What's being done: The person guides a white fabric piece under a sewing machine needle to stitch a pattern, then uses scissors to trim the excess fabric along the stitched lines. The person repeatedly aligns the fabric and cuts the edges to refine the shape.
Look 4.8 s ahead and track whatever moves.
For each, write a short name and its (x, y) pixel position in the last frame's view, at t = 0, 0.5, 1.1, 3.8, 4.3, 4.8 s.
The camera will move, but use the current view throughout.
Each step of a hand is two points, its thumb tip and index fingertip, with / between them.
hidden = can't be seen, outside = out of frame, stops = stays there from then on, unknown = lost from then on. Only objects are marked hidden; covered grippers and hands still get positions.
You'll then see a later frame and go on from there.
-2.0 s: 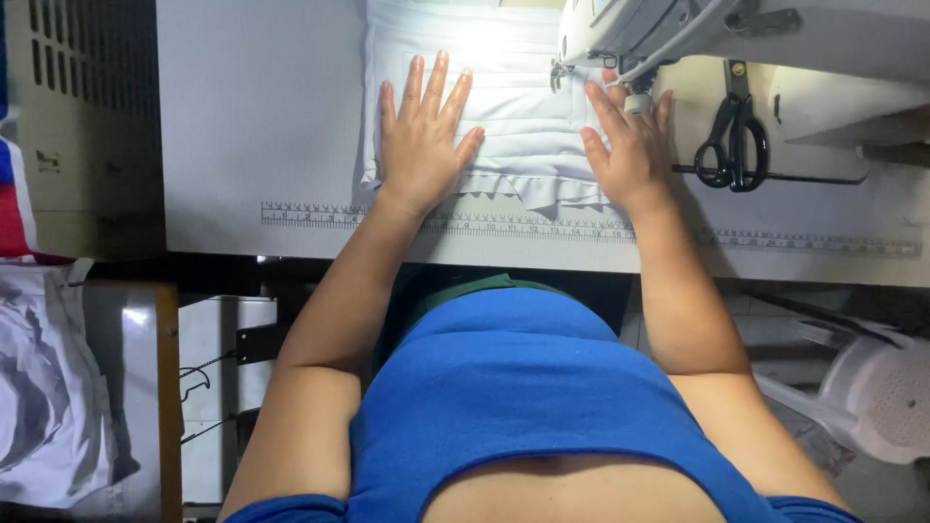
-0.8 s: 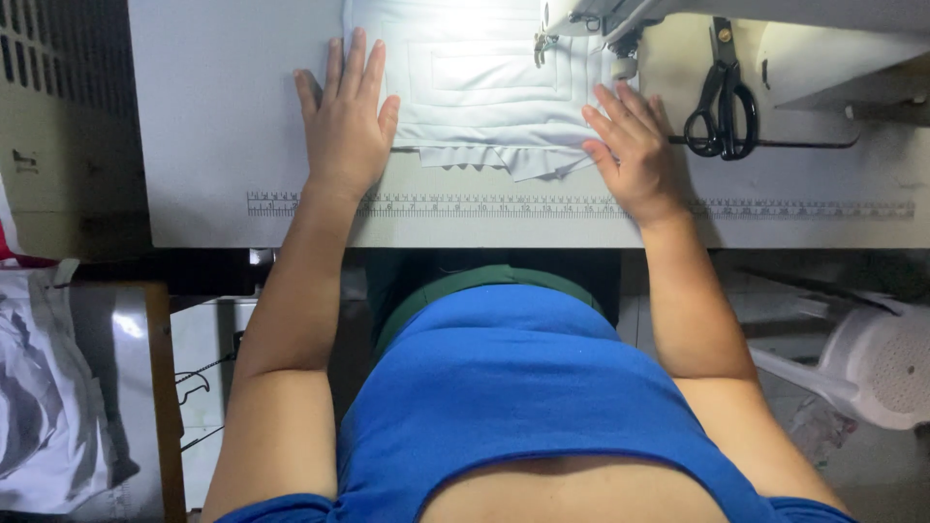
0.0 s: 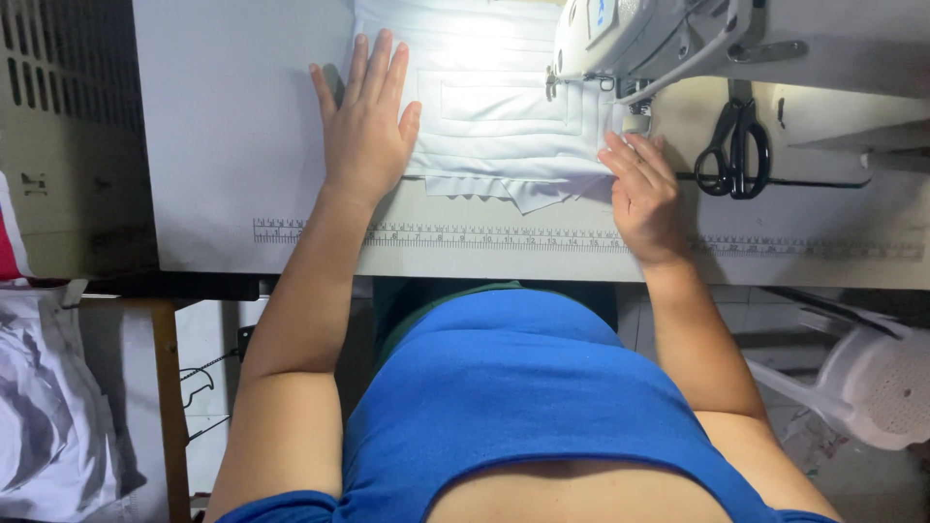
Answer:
white stitched fabric piece: (488, 96) (490, 93) (489, 83) (501, 75) (504, 73) (506, 103)
left hand: (417, 102)/(402, 48) (419, 100)/(405, 44) (417, 89)/(404, 33) (424, 81)/(412, 26) (428, 78)/(413, 23) (447, 146)/(416, 98)
right hand: (630, 176)/(601, 156) (630, 161)/(604, 150) (621, 148)/(604, 138) unknown

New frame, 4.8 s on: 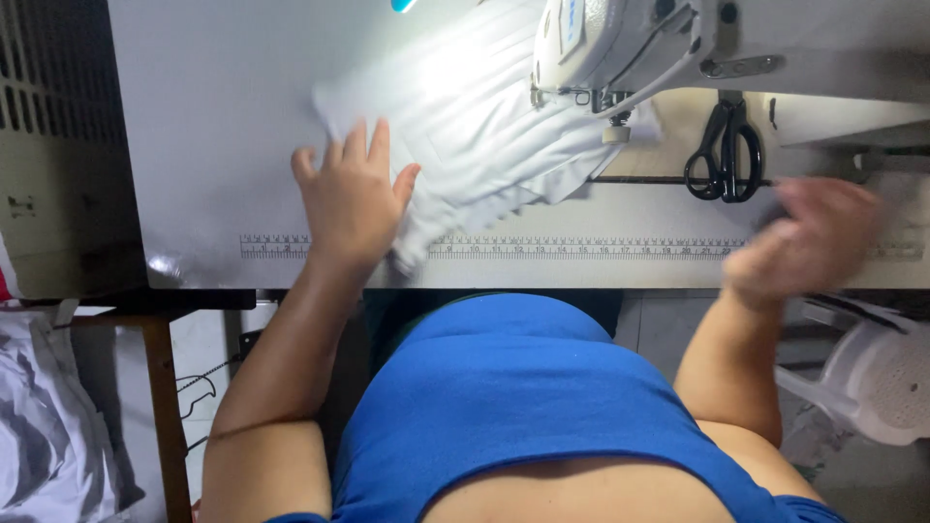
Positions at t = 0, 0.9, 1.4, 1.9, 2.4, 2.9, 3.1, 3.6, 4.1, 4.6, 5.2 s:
white stitched fabric piece: (472, 123) (521, 142) (521, 136) (519, 137) (531, 150) (529, 159) (531, 155) (528, 145) (529, 142) (528, 142) (529, 132)
left hand: (415, 167)/(382, 122) (519, 136)/(520, 74) (519, 132)/(513, 71) (521, 132)/(513, 72) (488, 294)/(508, 258) (493, 274)/(498, 264) (500, 273)/(522, 253) (495, 264)/(518, 249) (492, 261)/(515, 246) (494, 260)/(515, 246) (491, 250)/(514, 236)
right hand: (795, 231)/(787, 187) (560, 114)/(565, 83) (558, 112)/(571, 83) (557, 109)/(564, 81) (516, 310)/(522, 233) (557, 271)/(540, 248) (560, 275)/(539, 259) (561, 271)/(540, 254) (563, 263)/(540, 248) (562, 265)/(540, 248) (564, 255)/(540, 237)

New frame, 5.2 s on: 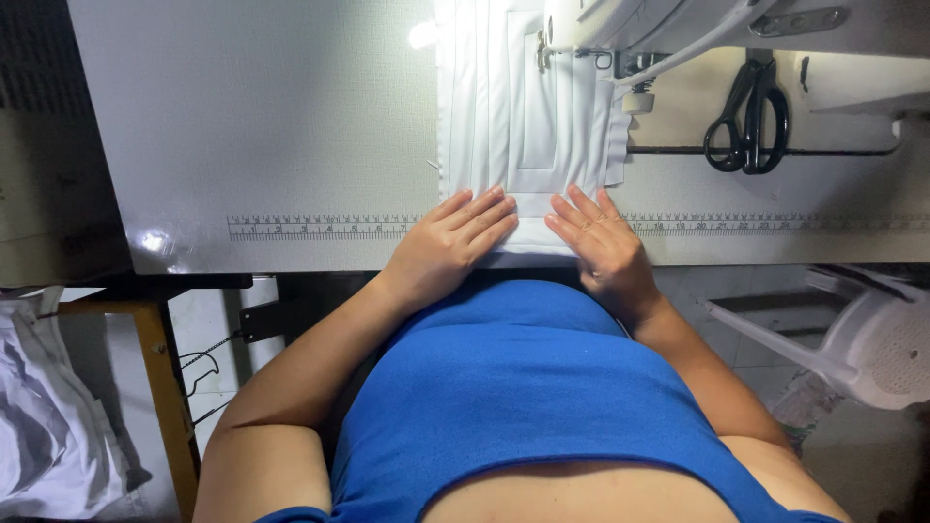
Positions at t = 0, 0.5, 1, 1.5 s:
white stitched fabric piece: (532, 105) (529, 83) (525, 64) (526, 41)
left hand: (491, 233)/(516, 218) (493, 209)/(515, 189) (490, 176)/(515, 154) (487, 154)/(512, 130)
right hand: (568, 238)/(544, 219) (570, 205)/(545, 189) (576, 172)/(546, 155) (581, 147)/(547, 131)

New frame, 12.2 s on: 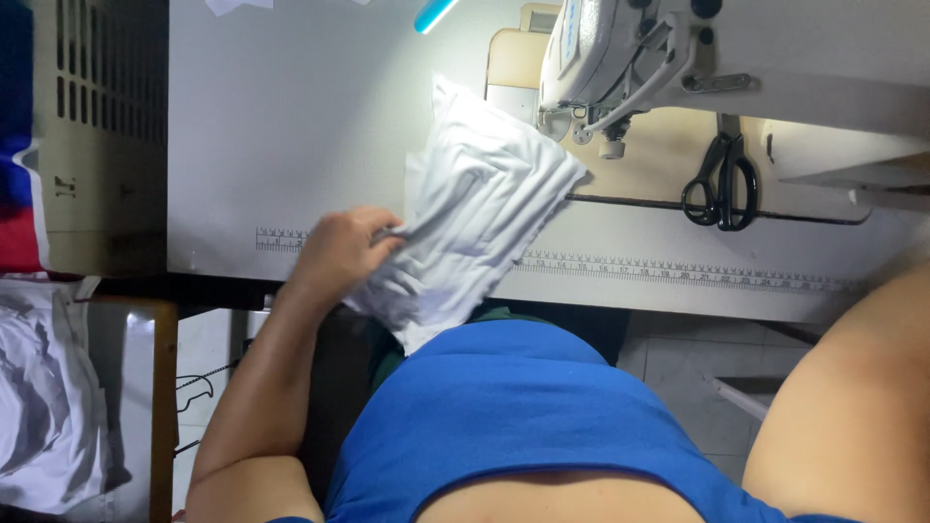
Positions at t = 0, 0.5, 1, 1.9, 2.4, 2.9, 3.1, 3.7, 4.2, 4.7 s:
white stitched fabric piece: (465, 211) (292, 164) (261, 158) (264, 179) (261, 184) (275, 173) (279, 169) (280, 169) (264, 173) (264, 173)
black-handled scissors: (724, 171) (724, 171) (724, 171) (720, 164) (712, 231) (512, 267) (489, 261) (462, 245) (565, 291) (561, 296)
left hand: (399, 244)/(404, 237) (228, 160)/(234, 151) (382, 178)/(370, 157) (413, 231)/(405, 206) (347, 173)/(344, 159) (399, 148)/(393, 152) (399, 153)/(391, 148) (398, 149)/(389, 147) (484, 142)/(486, 123) (508, 161)/(504, 154)

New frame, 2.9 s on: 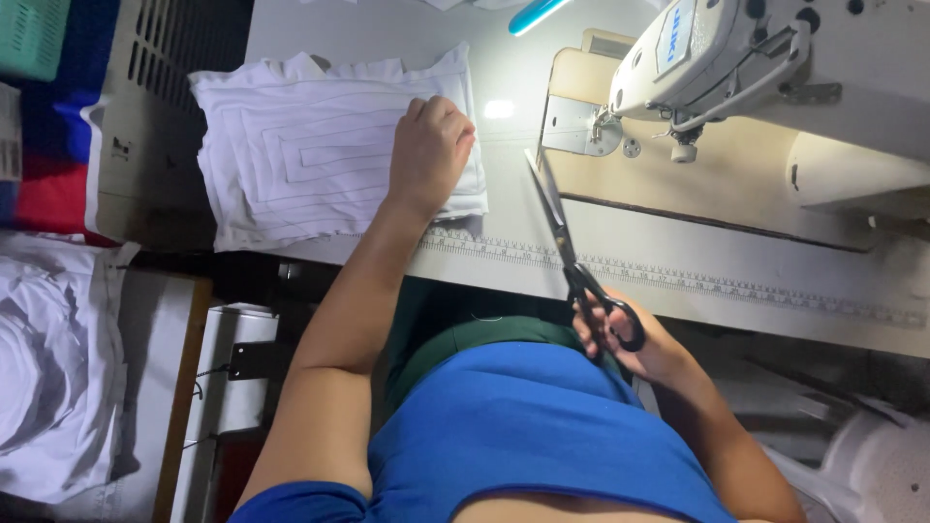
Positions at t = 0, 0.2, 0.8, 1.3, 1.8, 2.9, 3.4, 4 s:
white stitched fabric piece: (340, 153) (342, 150) (341, 151) (324, 154) (324, 154) (324, 154) (340, 156) (404, 186)
black-handled scissors: (570, 259) (545, 252) (521, 234) (607, 291) (600, 298) (603, 294) (615, 291) (594, 279)
left hand: (469, 137)/(466, 139) (467, 142)/(463, 136) (469, 137)/(463, 133) (551, 138)/(557, 119) (569, 159)/(568, 151) (569, 146)/(586, 120) (487, 203)/(488, 169) (485, 193)/(479, 195)
right hand: (618, 317)/(577, 308) (579, 289)/(555, 293) (533, 261)/(532, 274) (601, 351)/(618, 313) (599, 363)/(621, 320) (602, 358)/(622, 315) (617, 349)/(627, 311) (620, 339)/(633, 296)

